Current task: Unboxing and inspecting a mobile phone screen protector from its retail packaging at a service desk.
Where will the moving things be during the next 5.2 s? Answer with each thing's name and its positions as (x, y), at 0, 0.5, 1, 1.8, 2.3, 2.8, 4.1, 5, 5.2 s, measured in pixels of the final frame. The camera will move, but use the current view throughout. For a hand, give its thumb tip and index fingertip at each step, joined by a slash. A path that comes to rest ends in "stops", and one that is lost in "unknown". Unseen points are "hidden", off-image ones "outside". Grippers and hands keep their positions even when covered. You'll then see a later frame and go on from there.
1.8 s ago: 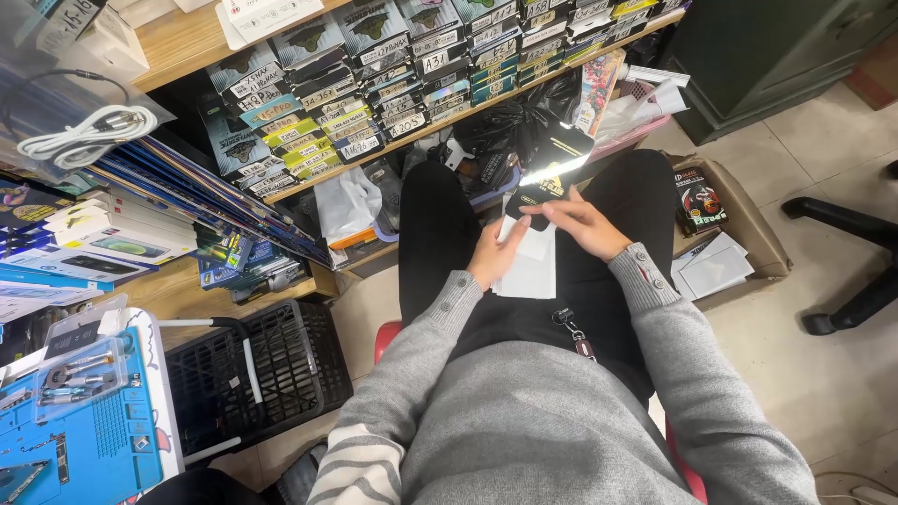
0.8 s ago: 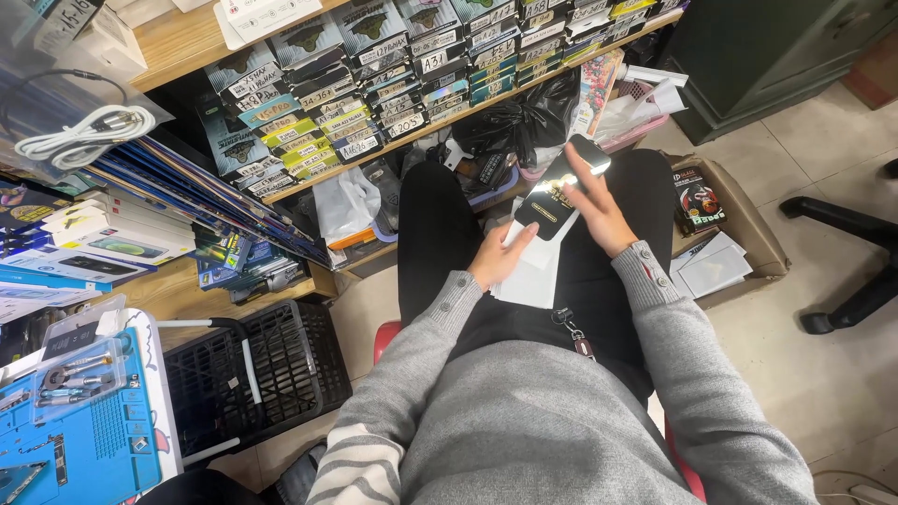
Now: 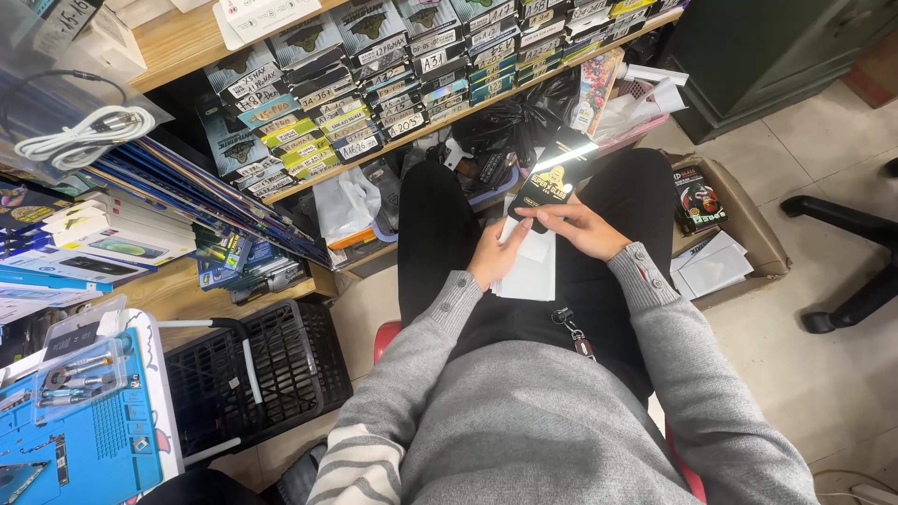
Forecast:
black screen protector with gold print: (553, 178) (555, 185) (568, 174) (555, 191) (594, 156) (593, 155) (557, 186) hidden hidden
white paper sleeve: (529, 261) (530, 264) (537, 254) (527, 256) (534, 251) (534, 251) (533, 251) (556, 198) (579, 179)
left hand: (536, 219)/(531, 243) (544, 215)/(535, 243) (546, 219)/(549, 239) (520, 204)/(526, 209) (541, 221)/(541, 227) (541, 221)/(541, 225) (535, 218)/(540, 219) (532, 214)/(534, 213) (522, 209)/(537, 218)
right hand: (539, 214)/(520, 211) (581, 170)/(588, 135) (577, 172)/(576, 161) (563, 189)/(565, 177) (606, 159)/(612, 151) (607, 164)/(614, 153) (571, 187)/(575, 161) (545, 231)/(544, 213) (577, 223)/(574, 212)

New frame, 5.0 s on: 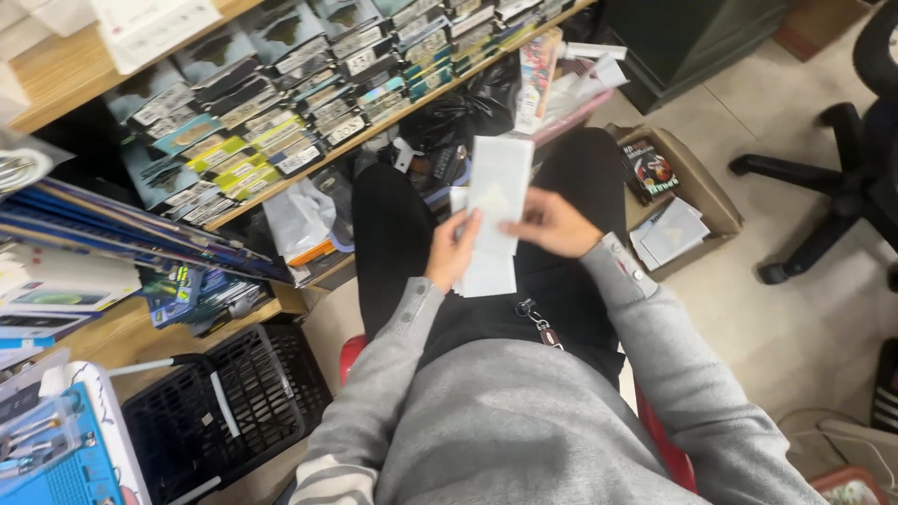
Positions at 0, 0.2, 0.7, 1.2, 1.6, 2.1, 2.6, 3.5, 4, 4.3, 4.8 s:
white paper sleeve: (498, 195) (517, 175) (661, 247) (669, 228) stops
stack of white paper sleeves: (485, 269) (487, 260) (488, 244) (491, 245) (484, 245) (473, 238) (483, 226) (490, 234) (498, 239) (498, 241) (479, 233)
left hand: (483, 210)/(486, 208) (471, 207)/(489, 213) (472, 214)/(498, 227) (476, 216)/(501, 226) (480, 227)/(493, 212) (478, 219)/(472, 195) (456, 209)/(468, 193) (497, 237)/(488, 222) (504, 236)/(502, 235) (501, 233)/(501, 234) (478, 214)/(484, 215)
right hand: (497, 228)/(494, 209) (527, 215)/(523, 204) (662, 258)/(666, 257) (674, 259)/(688, 275) (650, 182)/(649, 185) (490, 182)/(490, 177) (520, 173)/(516, 165) (522, 170)/(517, 182) (543, 154)/(535, 168) (536, 155)/(532, 165) (565, 139)/(557, 150)

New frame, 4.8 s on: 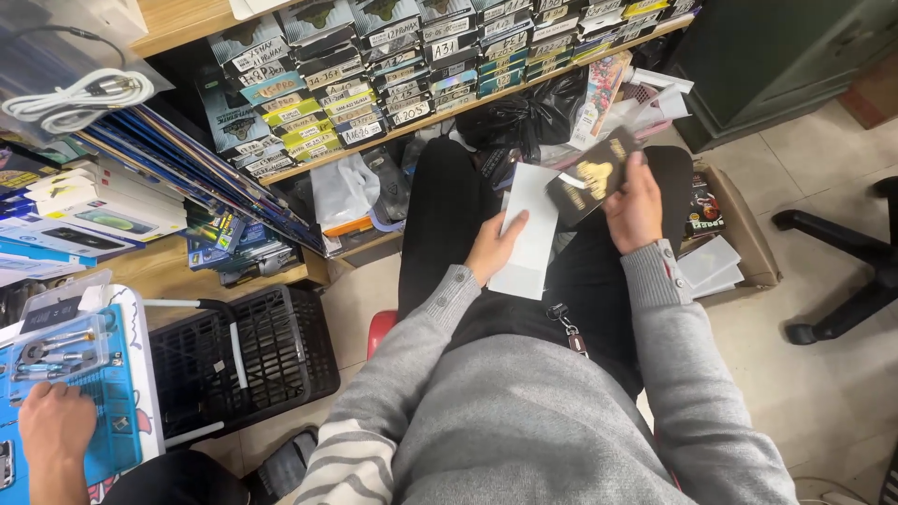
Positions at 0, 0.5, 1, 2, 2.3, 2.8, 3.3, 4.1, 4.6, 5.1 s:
black screen protector with gold print: (592, 177) (562, 193) (542, 180) (554, 185) (553, 185) (552, 181) (563, 193) (557, 184) (562, 189) (544, 177)
stack of white paper sleeves: (526, 230) (533, 260) (522, 249) (527, 253) (526, 253) (526, 251) (529, 260) (528, 254) (529, 257) (524, 249)
left hand: (531, 211)/(533, 214) (531, 218)/(526, 249) (511, 208)/(519, 222) (518, 212)/(521, 238) (517, 211)/(521, 237) (517, 206)/(521, 234) (528, 215)/(524, 242) (520, 215)/(526, 233) (525, 215)/(526, 238) (511, 210)/(519, 230)
right hand: (635, 153)/(623, 162) (595, 172)/(584, 178) (548, 199)/(545, 155) (609, 161)/(588, 148) (580, 175)/(576, 139) (553, 192)/(524, 190) (599, 161)/(599, 133) (542, 205)/(517, 196) (611, 156)/(604, 131) (534, 209)/(525, 176)

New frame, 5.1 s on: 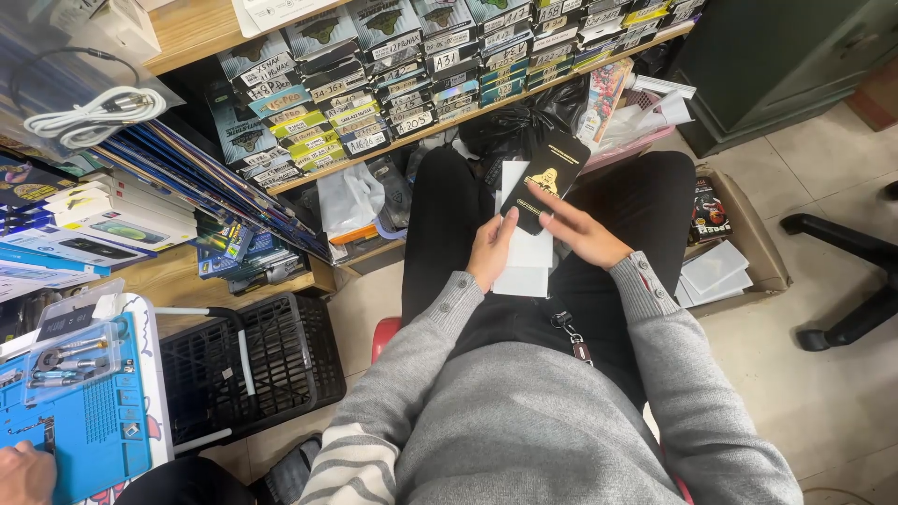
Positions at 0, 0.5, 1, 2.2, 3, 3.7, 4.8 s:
black screen protector with gold print: (544, 182) (533, 173) (539, 178) (552, 185) (561, 196) (557, 189) (547, 182)
right hand: (535, 214)/(525, 181) (534, 239)/(517, 223) (550, 207)/(534, 211) (533, 227)/(515, 205) (596, 171)/(602, 138) (538, 220)/(518, 206) (559, 192)/(554, 157)

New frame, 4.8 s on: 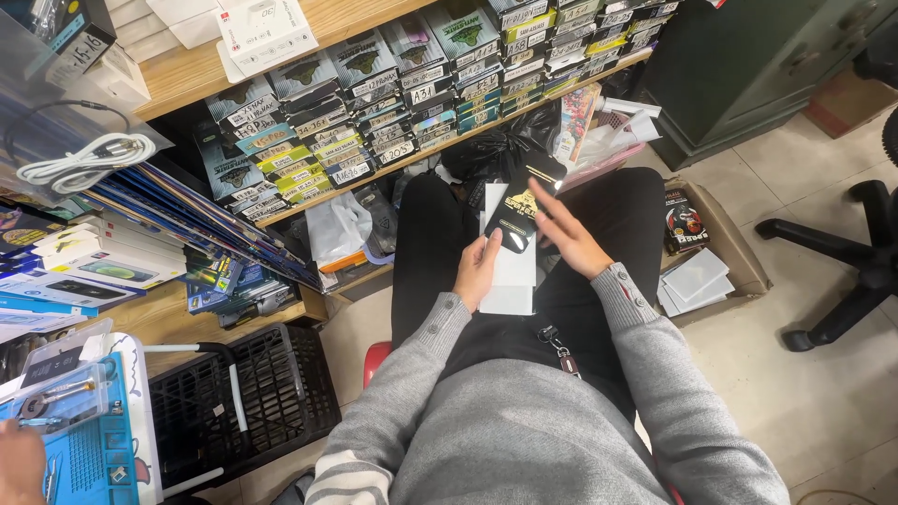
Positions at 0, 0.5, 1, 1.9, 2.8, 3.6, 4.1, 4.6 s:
black screen protector with gold print: (525, 202) (518, 199) (530, 203) (528, 204) (542, 216) stops
right hand: (536, 211)/(530, 179) (518, 238)/(502, 245) (569, 191)/(542, 207) (530, 216)/(520, 191) (578, 184)/(560, 166) (523, 227)/(516, 193) (516, 246)/(497, 227) (563, 192)/(543, 179)

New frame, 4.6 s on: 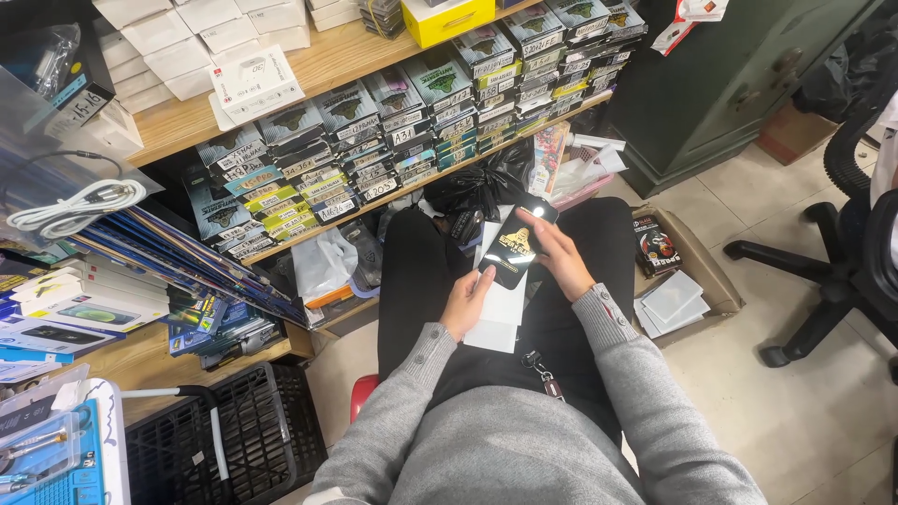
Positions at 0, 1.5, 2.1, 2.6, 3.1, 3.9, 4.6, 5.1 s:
black screen protector with gold print: (518, 241) (500, 228) (518, 241) (513, 237) (522, 243) (501, 230) (515, 239) (511, 234)
right hand: (538, 222)/(519, 210) (510, 252)/(495, 269) (559, 211)/(544, 191) (497, 250)/(481, 258) (547, 215)/(515, 222) (497, 256)/(483, 233) (545, 218)/(528, 203) (515, 241)/(512, 210)

